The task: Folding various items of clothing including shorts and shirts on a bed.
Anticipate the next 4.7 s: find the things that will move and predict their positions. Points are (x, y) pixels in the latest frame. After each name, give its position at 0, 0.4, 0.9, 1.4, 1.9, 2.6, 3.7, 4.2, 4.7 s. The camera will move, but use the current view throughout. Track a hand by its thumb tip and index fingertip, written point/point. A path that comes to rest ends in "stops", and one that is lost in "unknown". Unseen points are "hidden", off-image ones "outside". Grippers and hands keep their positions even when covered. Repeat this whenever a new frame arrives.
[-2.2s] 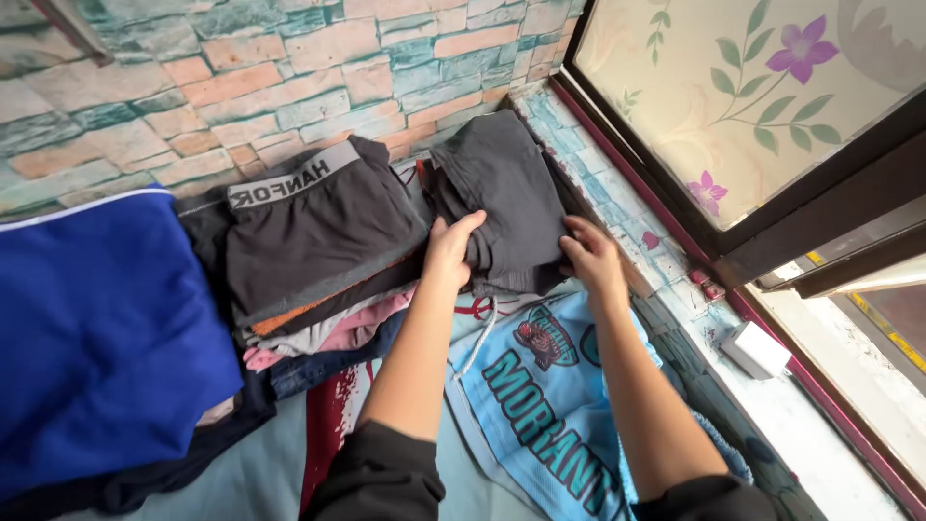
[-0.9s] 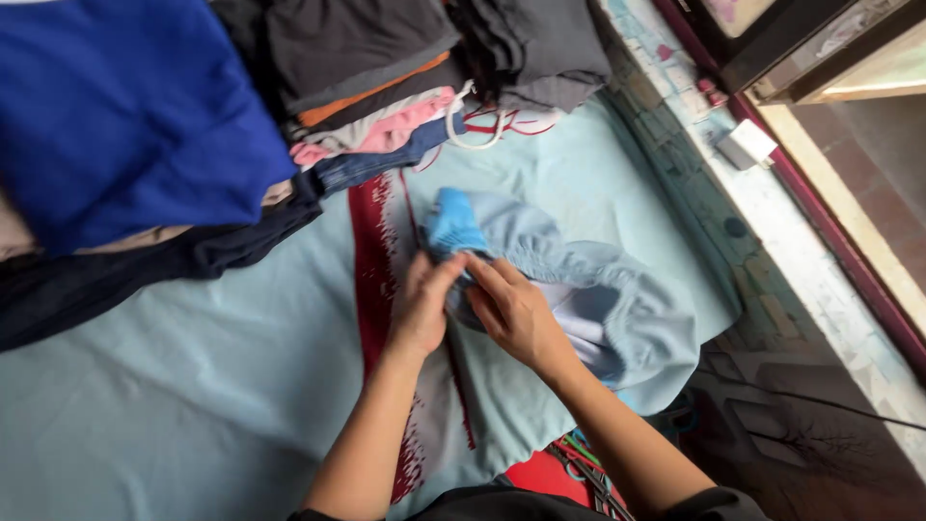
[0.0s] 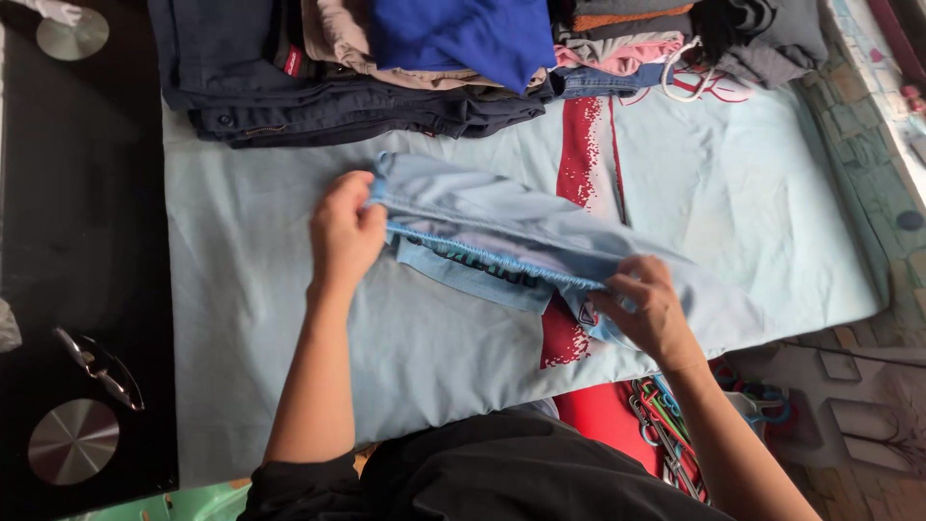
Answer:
light blue basketball shorts: (521, 246) (532, 285) (498, 258) (550, 228) (481, 224) (435, 265) (444, 281) (447, 267) (477, 229)
left hand: (378, 205)/(371, 192) (372, 343)/(377, 311) (484, 223)/(473, 200) (494, 134)/(495, 81) (329, 192)/(359, 176) (332, 297)/(291, 259) (301, 344)/(294, 327) (337, 251)/(314, 240) (311, 244)/(302, 246)
right hand: (595, 300)/(601, 288) (703, 247)/(699, 231) (537, 191)/(522, 168) (663, 142)/(669, 144) (435, 364)/(410, 324) (558, 184)/(570, 173) (625, 208)/(620, 203) (522, 147)/(520, 148) (678, 132)/(674, 129)

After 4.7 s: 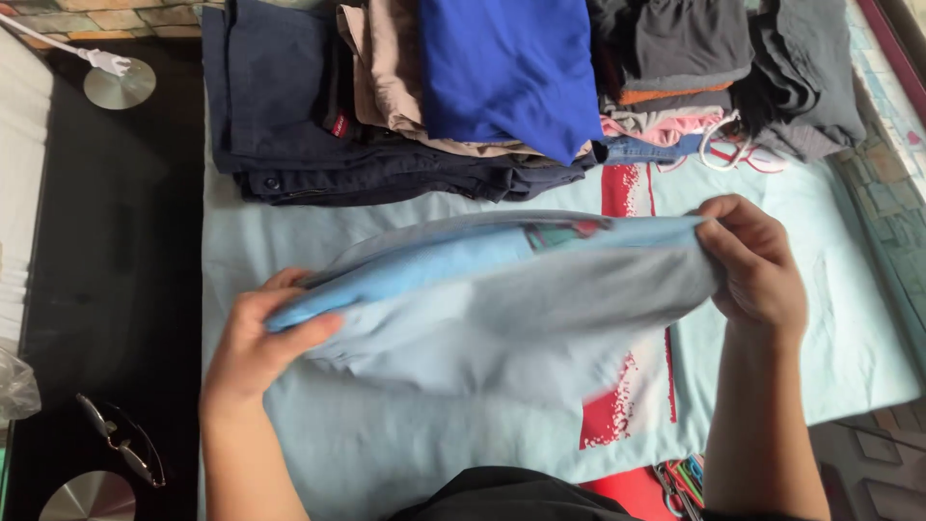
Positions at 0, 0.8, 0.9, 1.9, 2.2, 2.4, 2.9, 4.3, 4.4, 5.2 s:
light blue basketball shorts: (499, 301) (477, 325) (475, 347) (473, 330) (484, 336) (475, 353) (481, 371) (346, 389) (351, 404) (468, 354)
left hand: (334, 316)/(325, 316) (332, 414)/(333, 384) (378, 418)/(354, 399) (499, 325)/(486, 283) (485, 354)/(463, 289) (450, 336)/(422, 296) (488, 366)/(478, 316) (319, 355)/(282, 311) (366, 340)/(334, 301) (426, 359)/(416, 336)
right hand: (705, 223)/(701, 220) (650, 393)/(636, 362) (606, 447)/(594, 426) (537, 226)/(540, 189) (536, 254)/(525, 229) (572, 314)/(559, 309) (533, 332)/(541, 294) (423, 490)/(376, 408) (403, 433)/(381, 376) (509, 368)/(499, 301)

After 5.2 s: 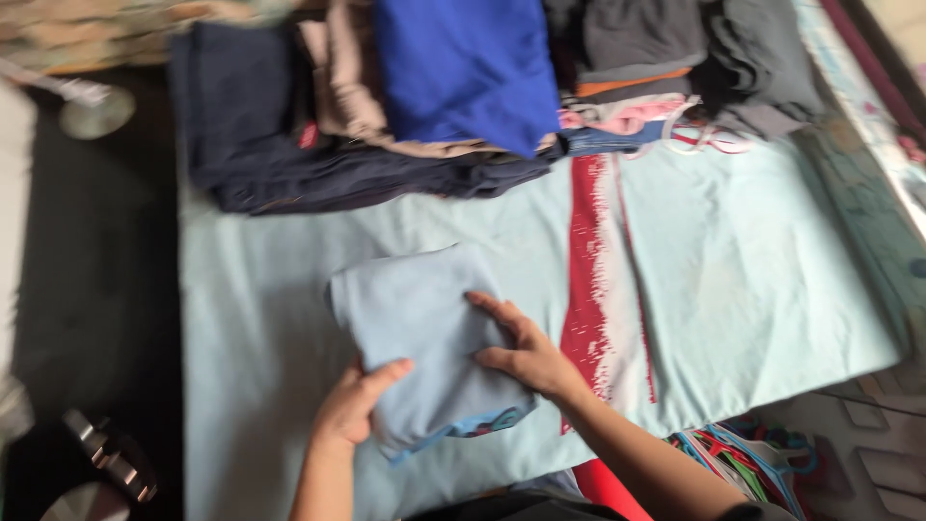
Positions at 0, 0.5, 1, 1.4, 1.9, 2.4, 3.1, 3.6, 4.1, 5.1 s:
light blue basketball shorts: (427, 347) (809, 135) outside (812, 12) (841, 49) (841, 49) (841, 49) (841, 49) (841, 49) hidden
pale blue sheet with red stripe: (535, 275) (535, 275) (535, 275) (535, 275) (523, 268) (512, 261) (556, 252) (549, 253) (549, 253) hidden
left hand: (401, 360)/(395, 338) (657, 209)/(647, 197) (768, 16)/(762, 7) (705, 69)/(664, 59) (721, 385)/(722, 342) (707, 454)/(701, 439) (756, 429)/(757, 419) (612, 426)/(602, 360) (526, 461)/(534, 423) unknown
right hand: (481, 363)/(469, 299) (734, 259)/(732, 220) (845, 69)/(865, 17) (759, 102)/(761, 92) (770, 298)/(805, 281) (838, 320)/(833, 323) (829, 321)/(834, 320) (621, 354)/(644, 312) (598, 383)/(636, 354) unknown

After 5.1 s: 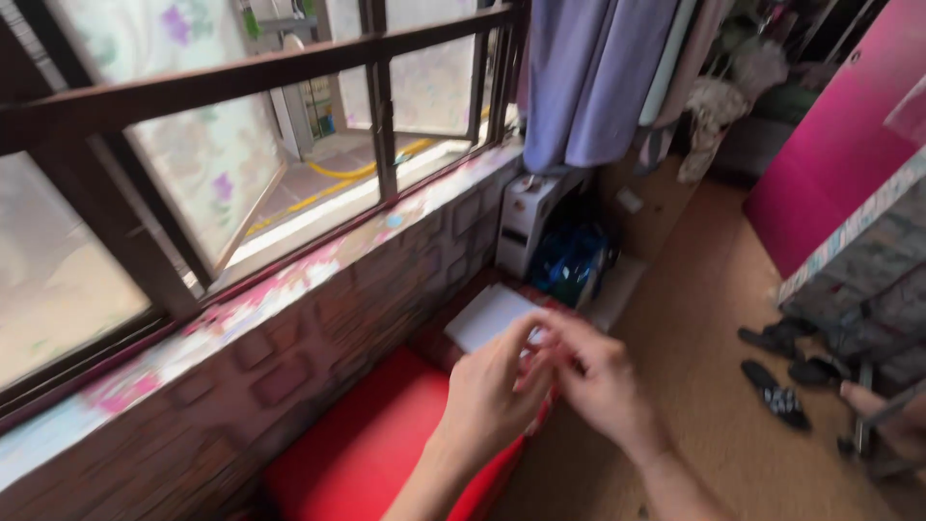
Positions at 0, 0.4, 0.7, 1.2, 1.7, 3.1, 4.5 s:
left hand: (546, 361)/(540, 315) (604, 23)/outside outside outside outside outside outside
right hand: (545, 355)/(534, 310) outside outside outside outside outside outside

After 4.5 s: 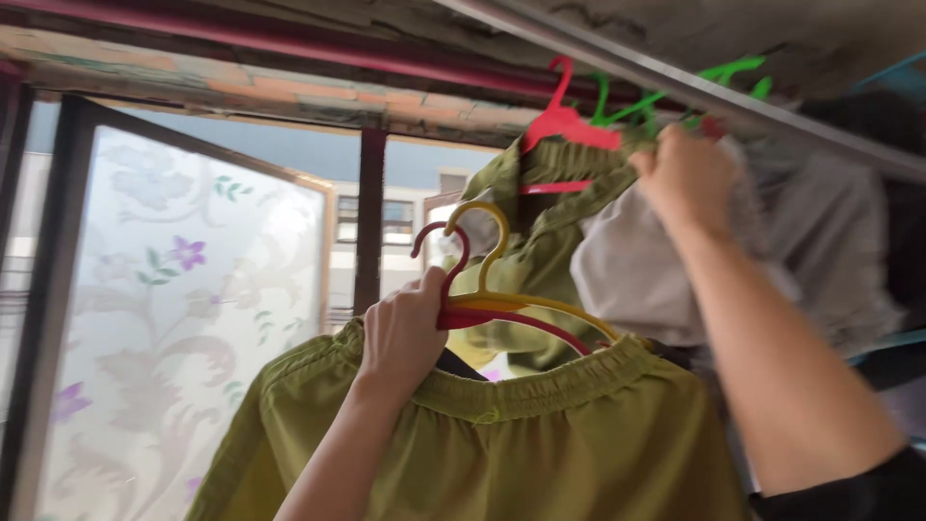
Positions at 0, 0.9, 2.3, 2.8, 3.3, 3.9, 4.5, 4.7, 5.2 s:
olive green shorts on dark red hanger: (492, 449) (480, 451) outside (436, 506) (228, 502) (252, 494) outside outside (367, 471)
gray tank top on yellow hanger: (499, 311) (510, 335) outside (481, 459) (450, 472) (457, 478) (457, 509) (427, 504) (578, 477)
dark olive shorts on pink hanger: (550, 239) (618, 265) outside (534, 476) (523, 479) (541, 476) (517, 500) outside (622, 506)
bright green hanger with clipped socks: (694, 123) (694, 123) (636, 284) (594, 259) (581, 249) (631, 279) (447, 240) (348, 261) (447, 232)
light gray frayed shorts on green hanger: (825, 246) (825, 246) (825, 246) (825, 246) (825, 246) (825, 246) (825, 246) (825, 246) (735, 253)
left hand: (441, 300)/(434, 288) (454, 287)/(432, 228) (444, 454)/(391, 405) (429, 405)/(394, 364) (401, 416)/(363, 377) (426, 415)/(379, 384) (414, 445)/(374, 403) (377, 445)/(353, 384) (513, 428)/(516, 353)
right hand: (628, 160)/(658, 158) (668, 236)/(683, 213) (642, 157)/(693, 136) (636, 123)/(650, 140) (700, 116)/(702, 120) (699, 162)/(712, 157) (449, 111)/(464, 132) (386, 139)/(394, 128) (608, 165)/(619, 132)

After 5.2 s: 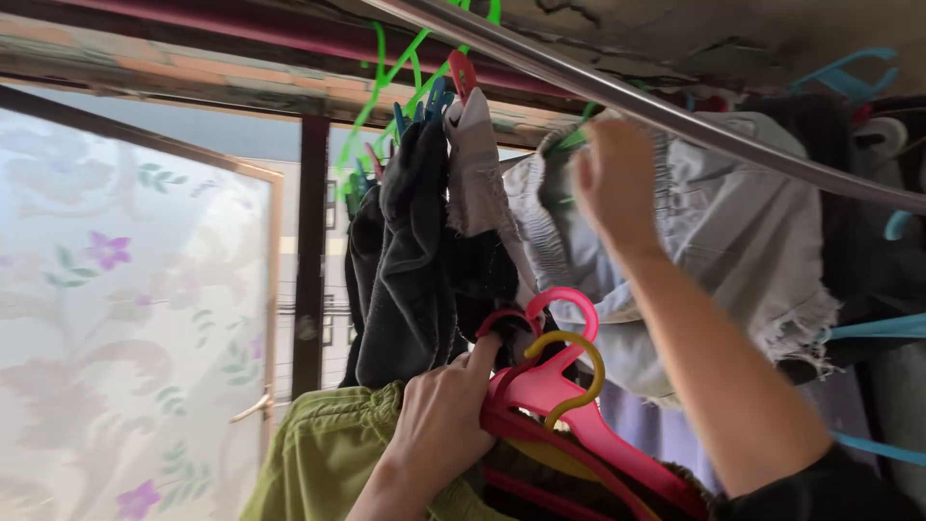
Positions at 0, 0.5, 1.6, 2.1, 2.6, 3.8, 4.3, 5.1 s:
olive green shorts on dark red hanger: (340, 463) (405, 419) hidden hidden outside outside (125, 492) hidden
gray tank top on yellow hanger: (550, 457) (567, 405) outside outside outside (359, 458) (366, 442) hidden
dark olive shorts on pink hanger: (593, 485) (615, 430) outside outside outside (380, 476) (394, 464) hidden
bright green hanger with clipped socks: (420, 224) (420, 224) (420, 224) (420, 224) (475, 254) (498, 209) (571, 227) outside
light gray frayed shorts on green hanger: (694, 239) (620, 235) outside outside outside (452, 422) (491, 414) hidden
left hand: (486, 413)/(488, 340) (506, 381)/(504, 311) outside unknown
right hand: (576, 152)/(587, 120) (653, 146)/(661, 141) outside (208, 352)/(210, 316) (437, 165)/(449, 155) (473, 113)/(461, 107) (536, 123)/(526, 119) outside

